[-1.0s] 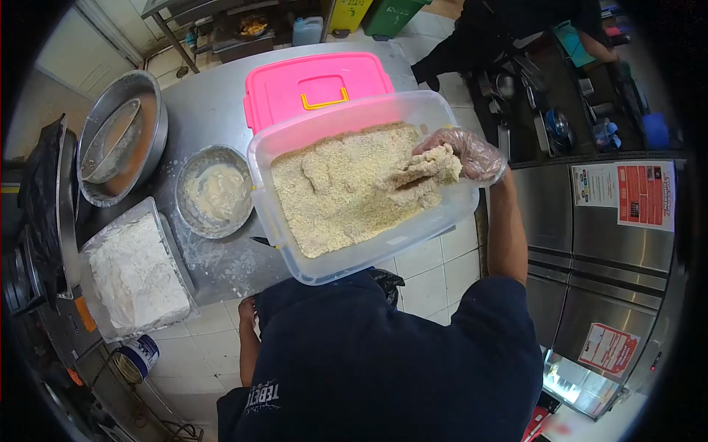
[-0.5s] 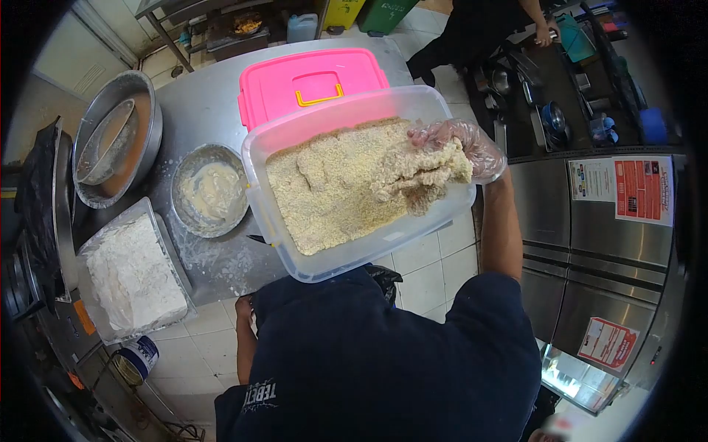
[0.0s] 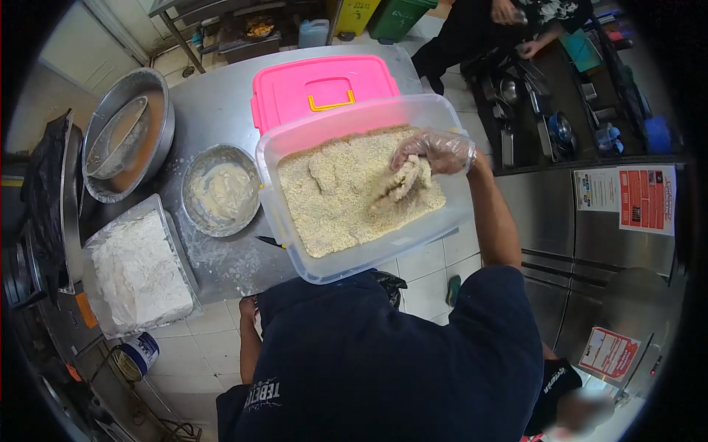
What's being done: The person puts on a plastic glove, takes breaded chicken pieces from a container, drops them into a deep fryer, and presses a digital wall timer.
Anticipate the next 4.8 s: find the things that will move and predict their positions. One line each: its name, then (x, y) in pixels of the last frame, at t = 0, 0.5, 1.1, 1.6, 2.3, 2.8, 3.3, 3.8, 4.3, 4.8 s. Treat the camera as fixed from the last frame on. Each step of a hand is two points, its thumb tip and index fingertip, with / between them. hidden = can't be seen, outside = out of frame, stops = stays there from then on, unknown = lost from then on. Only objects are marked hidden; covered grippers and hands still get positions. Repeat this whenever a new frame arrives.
breaded chicken pieces: (405, 182) (400, 175) (384, 173) (386, 194) (356, 188) (357, 181) (348, 189) (376, 187) (161, 327) (94, 429)
left hand: (254, 295)/(256, 295) (255, 296)/(257, 296) (255, 295)/(258, 296) (254, 292)/(258, 294) (255, 295)/(258, 296) (251, 291)/(256, 294) (252, 294)/(255, 295) (251, 306)/(256, 307) (238, 345)/(239, 342) (205, 401)/(207, 397)
right hand: (416, 186)/(400, 167) (409, 167)/(393, 148) (393, 173)/(378, 150) (410, 211)/(387, 181) (364, 174)/(338, 161) (358, 176)/(337, 156) (377, 208)/(348, 189) (404, 221)/(379, 197) (195, 398)/(164, 374) (98, 434)/(89, 429)

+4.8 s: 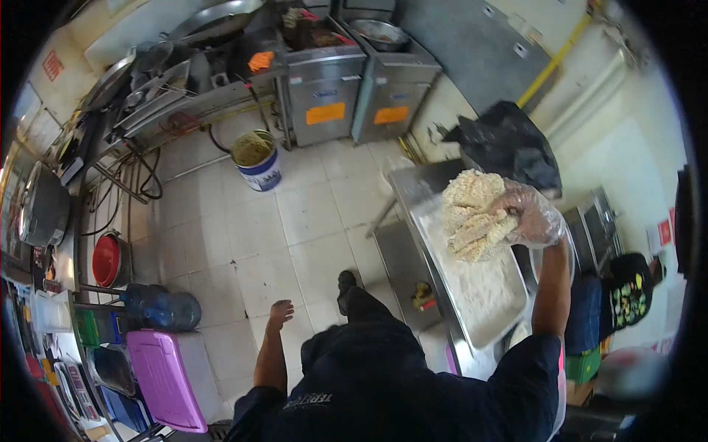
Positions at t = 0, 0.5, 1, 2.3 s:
breaded chicken pieces: (477, 214) (356, 32) outside outside
left hand: (284, 302)/(285, 303) (253, 244)/(257, 246) (262, 180)/(265, 182) (249, 117)/(249, 122)
right hand: (498, 243)/(492, 213) (377, 38)/(365, 28) outside (297, 1)/(297, 2)

